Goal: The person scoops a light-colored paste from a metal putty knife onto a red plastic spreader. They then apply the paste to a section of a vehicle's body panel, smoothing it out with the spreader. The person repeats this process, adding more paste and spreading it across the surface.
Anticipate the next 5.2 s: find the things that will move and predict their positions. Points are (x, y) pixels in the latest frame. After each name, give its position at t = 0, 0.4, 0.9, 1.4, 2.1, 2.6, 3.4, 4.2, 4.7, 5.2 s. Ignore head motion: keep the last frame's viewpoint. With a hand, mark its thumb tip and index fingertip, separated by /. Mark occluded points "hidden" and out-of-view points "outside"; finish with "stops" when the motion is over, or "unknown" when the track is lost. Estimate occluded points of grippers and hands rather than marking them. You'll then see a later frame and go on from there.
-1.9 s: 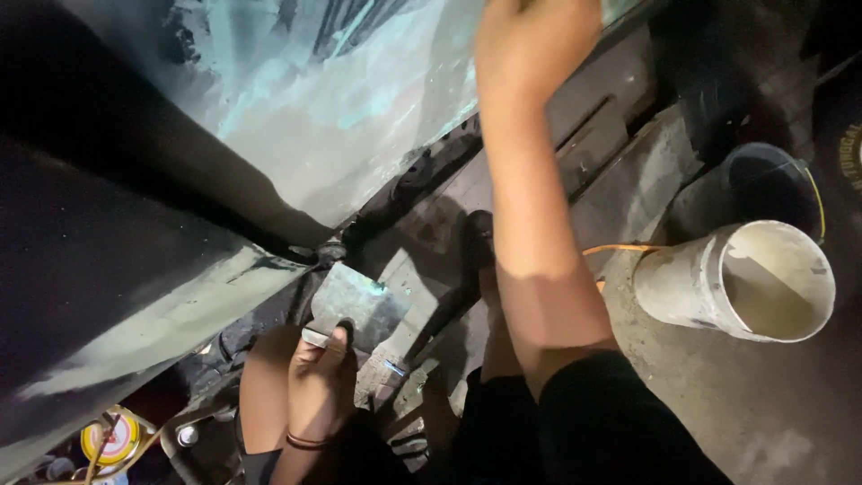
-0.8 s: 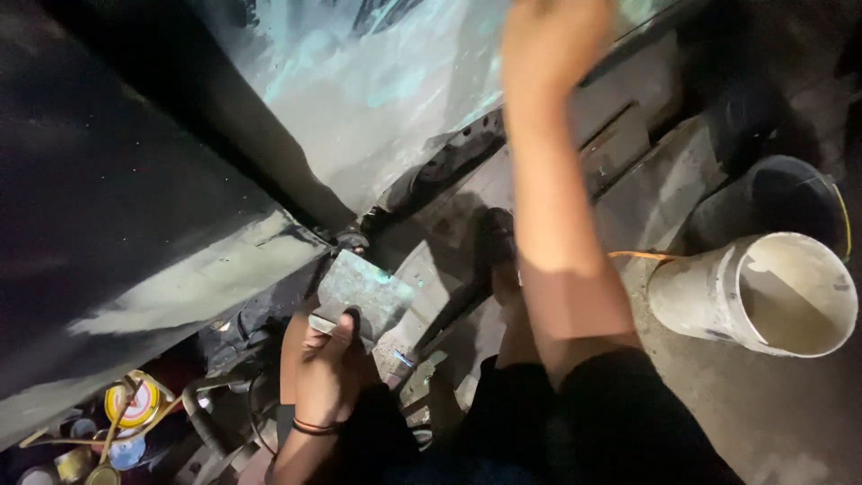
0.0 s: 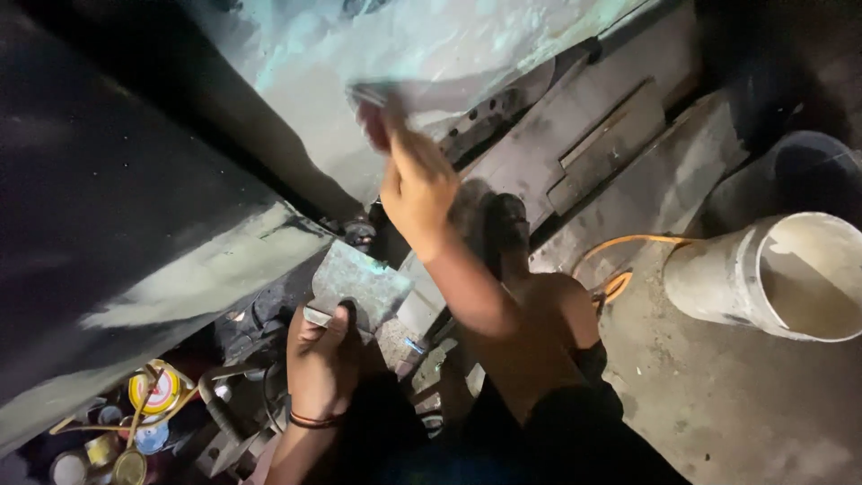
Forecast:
metal putty knife: (356, 286) (358, 289) (357, 290) (342, 278) (346, 291) (359, 312) (480, 349) (426, 333) (477, 364) (464, 325)
red plastic spreader: (373, 120) (483, 26) (534, 27) (539, 37) outside (454, 218) (525, 314) (550, 302) (529, 297) (521, 306)
left hand: (342, 310)/(335, 319) (342, 314)/(333, 321) (342, 314)/(330, 324) (330, 311)/(327, 308) (329, 319)/(320, 329) (343, 340)/(335, 336) (435, 380)/(479, 359) (403, 353)/(397, 346) (456, 379)/(466, 365) (442, 357)/(437, 335)
right hand: (412, 141)/(403, 121) (473, 64)/(489, 33) (525, 32)/(536, 4) (515, 22)/(504, 29) (475, 19)/outside (454, 226)/(454, 218) (531, 326)/(530, 297) (546, 323)/(551, 310) (533, 314)/(542, 288) (526, 321)/(535, 296)

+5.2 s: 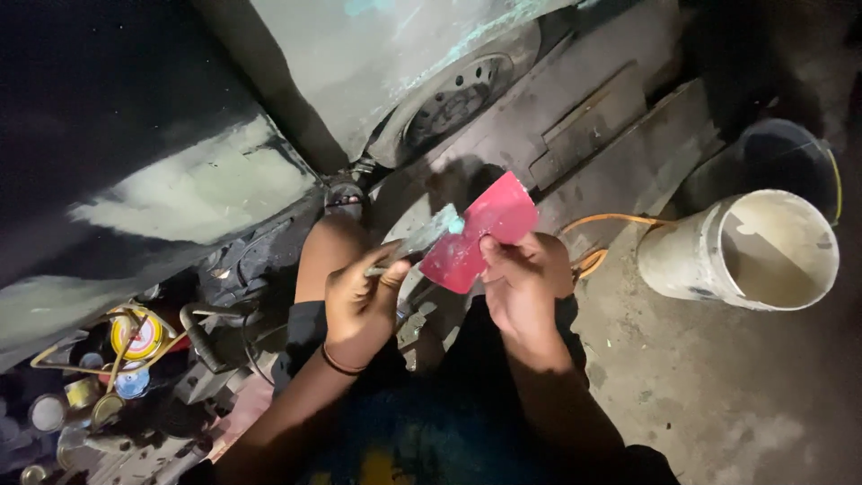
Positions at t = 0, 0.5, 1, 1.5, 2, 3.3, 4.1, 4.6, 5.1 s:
metal putty knife: (424, 238) (407, 240) (413, 253) (427, 250) (404, 232) (420, 255) (412, 244) (422, 246) (410, 241)
red plastic spreader: (481, 233) (536, 237) (492, 241) (485, 244) (511, 254) (500, 229) (505, 242) (510, 225) (467, 259)
left hand: (403, 265)/(400, 247) (385, 256)/(385, 259) (388, 263)/(386, 259) (419, 272)/(411, 253) (389, 249)/(388, 257) (420, 265)/(415, 249) (393, 264)/(387, 249) (418, 261)/(415, 256) (388, 262)/(387, 256)
right hand: (484, 246)/(494, 224) (519, 246)/(534, 228) (496, 261)/(498, 254) (488, 251)/(496, 227) (503, 269)/(509, 250) (507, 243)/(522, 227) (518, 257)/(531, 225) (512, 245)/(529, 219) (477, 264)/(459, 240)

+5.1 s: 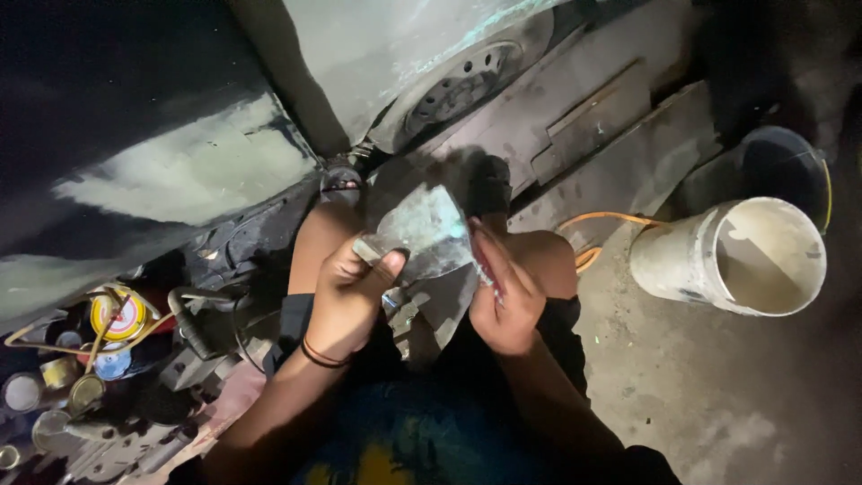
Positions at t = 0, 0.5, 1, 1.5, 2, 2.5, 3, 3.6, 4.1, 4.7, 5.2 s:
metal putty knife: (420, 236) (411, 226) (425, 223) (410, 231) (441, 241) (425, 227) (396, 217) (435, 234) (410, 228) (423, 230) (421, 260)
red plastic spreader: (482, 259) (495, 229) (496, 218) (488, 241) (497, 245) (543, 239) (526, 228) (486, 232) (481, 247) (492, 237) (503, 214)
left hand: (397, 256)/(396, 250) (390, 247)/(388, 227) (409, 242)/(413, 238) (388, 243)/(385, 240) (428, 264)/(423, 243) (417, 248)/(416, 255) (372, 236)/(373, 234) (424, 259)/(418, 242) (389, 242)/(388, 238) (405, 260)/(404, 246) (432, 267)/(427, 262)
right hand: (492, 265)/(476, 239) (506, 240)/(517, 222) (502, 228)/(510, 215) (508, 267)/(497, 239) (507, 256)/(515, 232) (543, 254)/(548, 236) (522, 246)/(538, 227) (496, 242)/(503, 219) (495, 272)/(488, 251) (505, 253)/(510, 231) (508, 237)/(520, 217)

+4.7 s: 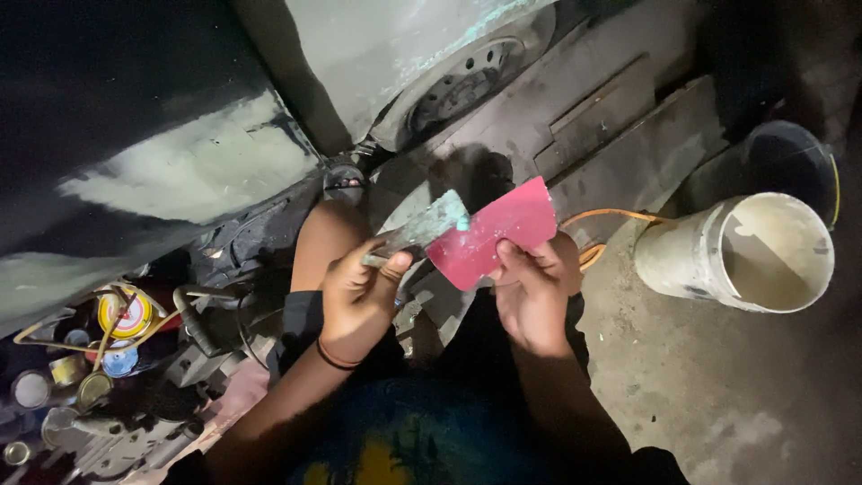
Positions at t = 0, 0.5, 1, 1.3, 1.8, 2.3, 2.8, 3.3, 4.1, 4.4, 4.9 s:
metal putty knife: (423, 226) (422, 256) (407, 216) (399, 215) (432, 224) (403, 220) (419, 224) (425, 224) (418, 234) (426, 224) (409, 221)
red plastic spreader: (493, 233) (504, 210) (473, 225) (529, 223) (487, 228) (468, 241) (488, 224) (529, 235) (491, 227) (480, 224) (476, 238)
left hand: (405, 256)/(405, 242) (433, 263)/(428, 259) (388, 231)/(388, 221) (380, 242)/(381, 233) (419, 251)/(417, 233) (381, 236)/(383, 226) (398, 247)/(396, 226) (409, 244)/(403, 250) (397, 254)/(398, 234) (406, 242)/(412, 226) (391, 230)/(390, 232)
right hand: (506, 249)/(511, 227) (508, 233)/(520, 213) (494, 249)/(482, 228) (536, 238)/(546, 217) (500, 240)/(504, 218) (482, 263)/(474, 241) (499, 239)/(505, 223) (522, 253)/(537, 241) (501, 242)/(509, 222) (492, 239)/(498, 220) (488, 265)/(476, 245)

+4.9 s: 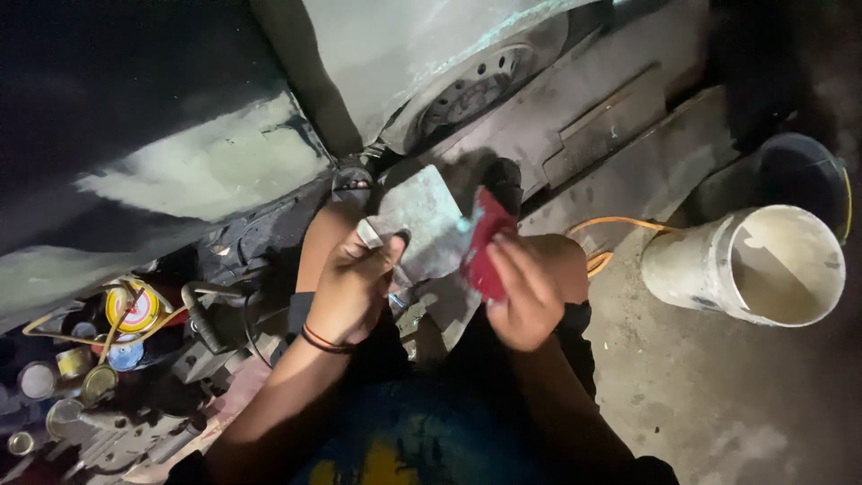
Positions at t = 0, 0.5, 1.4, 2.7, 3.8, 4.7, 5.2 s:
red plastic spreader: (486, 244) (510, 233) (492, 240) (512, 228) (468, 242) (502, 236) (498, 249)
left hand: (402, 233)/(400, 236) (404, 257)/(399, 233) (394, 244)/(399, 231) (387, 236)/(390, 233) (393, 239)/(396, 230) (416, 247)/(419, 242) (396, 255)/(399, 241)
right hand: (497, 270)/(486, 251) (525, 250)/(535, 225) (499, 265)/(498, 246) (521, 258)/(518, 234) (479, 266)/(467, 251) (506, 253)/(518, 235) (511, 279)/(499, 252)

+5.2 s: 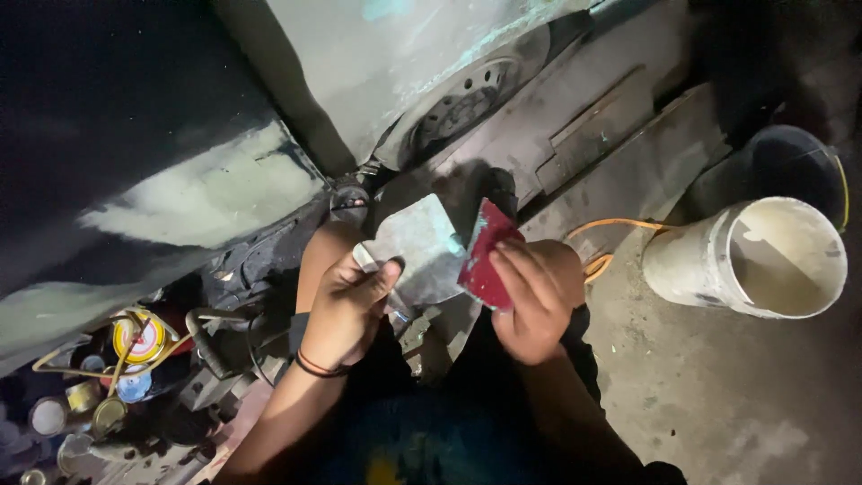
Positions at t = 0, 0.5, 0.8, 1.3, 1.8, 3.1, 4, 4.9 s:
metal putty knife: (416, 251) (422, 249) (419, 252) (425, 241) (402, 245) (388, 230) (412, 243) (388, 260)
red plastic spreader: (490, 255) (495, 245) (506, 247) (504, 243) (473, 257) (475, 241) (509, 244) (530, 253)
left hand: (392, 267)/(395, 253) (401, 270)/(402, 253) (402, 273)/(398, 254) (408, 264)/(413, 255) (386, 259)/(388, 255) (368, 241)/(367, 241) (391, 265)/(391, 262) (358, 294)/(353, 285)
right hand: (504, 284)/(491, 258) (505, 251)/(517, 237) (519, 255)/(530, 238) (510, 260)/(522, 238) (487, 279)/(467, 262) (499, 260)/(493, 252) (505, 255)/(538, 230) (551, 276)/(581, 251)

